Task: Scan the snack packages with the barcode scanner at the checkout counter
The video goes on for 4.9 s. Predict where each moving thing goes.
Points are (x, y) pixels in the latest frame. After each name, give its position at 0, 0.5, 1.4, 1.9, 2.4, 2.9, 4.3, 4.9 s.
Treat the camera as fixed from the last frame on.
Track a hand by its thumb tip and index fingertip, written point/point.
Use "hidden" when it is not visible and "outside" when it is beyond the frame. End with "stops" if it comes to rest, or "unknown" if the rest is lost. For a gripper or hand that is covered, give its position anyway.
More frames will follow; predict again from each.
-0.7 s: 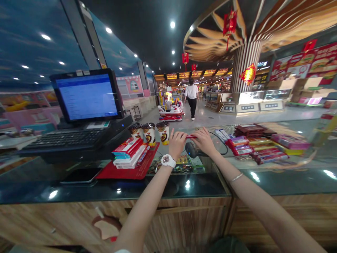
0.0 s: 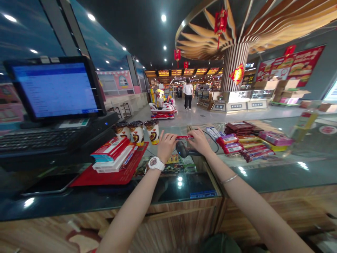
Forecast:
dark gray barcode scanner: (184, 151) (184, 151) (184, 151) (184, 151) (185, 150) (186, 152) (203, 146) (202, 146)
left hand: (177, 141)/(179, 136) (177, 141)/(181, 137) (175, 140)/(179, 137) (174, 139)/(177, 136) (173, 139)/(177, 136) (172, 139)/(176, 135) (170, 137)/(174, 134) (170, 136)/(174, 135)
right hand: (189, 138)/(186, 137) (187, 139)/(184, 137) (187, 138)/(185, 134) (193, 145)/(194, 132) (191, 159)/(186, 148) (195, 158)/(187, 148) (204, 152)/(202, 144) (204, 153)/(201, 146)

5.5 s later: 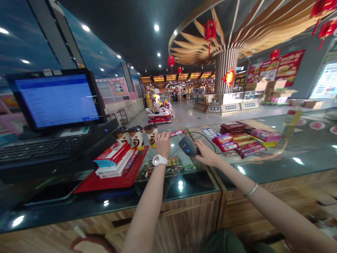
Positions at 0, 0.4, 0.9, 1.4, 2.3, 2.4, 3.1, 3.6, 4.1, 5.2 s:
dark gray barcode scanner: (190, 148) (176, 149) (175, 151) (178, 149) stops
slim red candy bar: (175, 134) (170, 132) (174, 136) (179, 136) (212, 139) (219, 139) (267, 146) (263, 149) stops
left hand: (169, 138)/(172, 135) (165, 136)/(167, 134) (169, 139)/(172, 136) (173, 140)/(176, 138) (199, 145)/(204, 141) (204, 146)/(209, 142) (249, 151)/(252, 151) (251, 152)/(252, 153) (249, 154)/(253, 154) (251, 152)/(254, 148)
right hand: (196, 156)/(190, 146) (183, 155)/(177, 147) (180, 158)/(176, 150) (190, 141)/(189, 134) (218, 140)/(215, 135) (223, 140)/(221, 135) (267, 147)/(264, 142) (264, 150)/(261, 145) (271, 150)/(262, 148) (272, 150)/(260, 143)

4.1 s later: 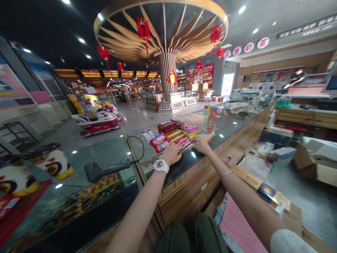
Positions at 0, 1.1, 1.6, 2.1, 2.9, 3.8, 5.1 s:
slim red candy bar: (187, 148) (187, 148) (178, 156) stops
slim red candy bar: (5, 209) (5, 209) (5, 209) (5, 209) hidden (3, 237) (63, 185)
left hand: (180, 153)/(183, 152) (181, 151)/(183, 146) (166, 149)/(167, 142) (107, 170)/(111, 158) outside (3, 252)/(6, 234) (41, 205)/(58, 184)
right hand: (195, 143)/(190, 144) (196, 144)/(189, 140) (179, 146)/(174, 138) (127, 169)/(114, 156) (37, 218)/(11, 214) (31, 228)/(2, 237) (77, 182)/(67, 181)

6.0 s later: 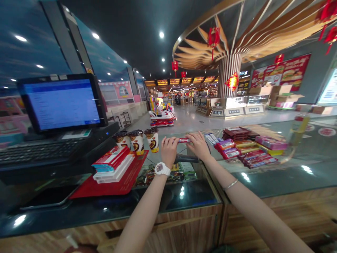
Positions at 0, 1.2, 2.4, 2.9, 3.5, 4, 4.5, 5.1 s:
dark gray barcode scanner: (179, 157) (179, 157) (183, 156) (200, 145) (199, 149) (198, 148) (190, 154) (178, 157)
slim red candy bar: (183, 140) (179, 142) (176, 141) stops
left hand: (177, 144)/(179, 140) (173, 145)/(176, 141) (171, 144)/(173, 141) stops
right hand: (188, 143)/(185, 137) (188, 158)/(188, 147) (195, 162)/(186, 154) (201, 153)/(200, 144) (201, 155)/(198, 147) (201, 155)/(199, 147) (197, 162)/(192, 152) (183, 163)/(179, 156)

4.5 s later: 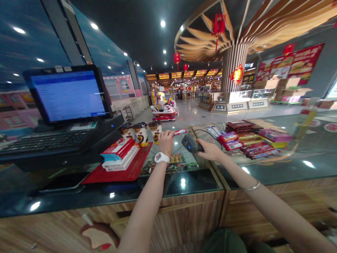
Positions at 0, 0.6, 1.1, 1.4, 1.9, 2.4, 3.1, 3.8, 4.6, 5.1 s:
dark gray barcode scanner: (192, 145) (181, 148) stops
slim red candy bar: (177, 133) (178, 133) (181, 133) (182, 133) (188, 136) (191, 136) (249, 138) (262, 138) (262, 141) (262, 143)
left hand: (173, 137)/(175, 133) (173, 137)/(175, 133) (176, 137)/(178, 134) (177, 137)/(179, 134) (181, 140)/(184, 137) (187, 141)/(188, 137) (230, 141)/(232, 138) (245, 141)/(248, 144) (245, 144)/(251, 143) (249, 145)/(252, 142)
right hand: (199, 153)/(195, 144) (185, 154)/(181, 147) (186, 157)/(182, 147) (190, 142)/(190, 138) (192, 140)/(188, 133) (198, 136)/(193, 134) (253, 142)/(246, 137) (266, 142)/(259, 141) (266, 144)/(258, 137) (262, 142)/(255, 136)

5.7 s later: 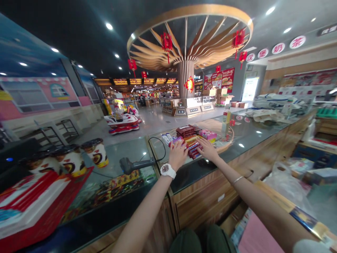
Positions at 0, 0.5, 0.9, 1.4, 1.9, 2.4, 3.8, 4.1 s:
red and white snack box: (18, 195) (18, 195) (18, 195) (18, 195) (29, 202) (27, 205) (136, 152) (139, 152)
left hand: (188, 149)/(188, 143) (148, 166)/(150, 156) (107, 183)/(111, 172) (82, 185)/(84, 170) (31, 215)/(11, 205) (29, 217)/(25, 207) (133, 163)/(132, 157) (137, 162)/(133, 153)
right hand: (198, 147)/(195, 139) (166, 163)/(160, 151) (127, 182)/(115, 170) (98, 187)/(91, 170) (66, 197)/(45, 188) (60, 198)/(40, 195) (137, 160)/(133, 159) (141, 158)/(137, 158)

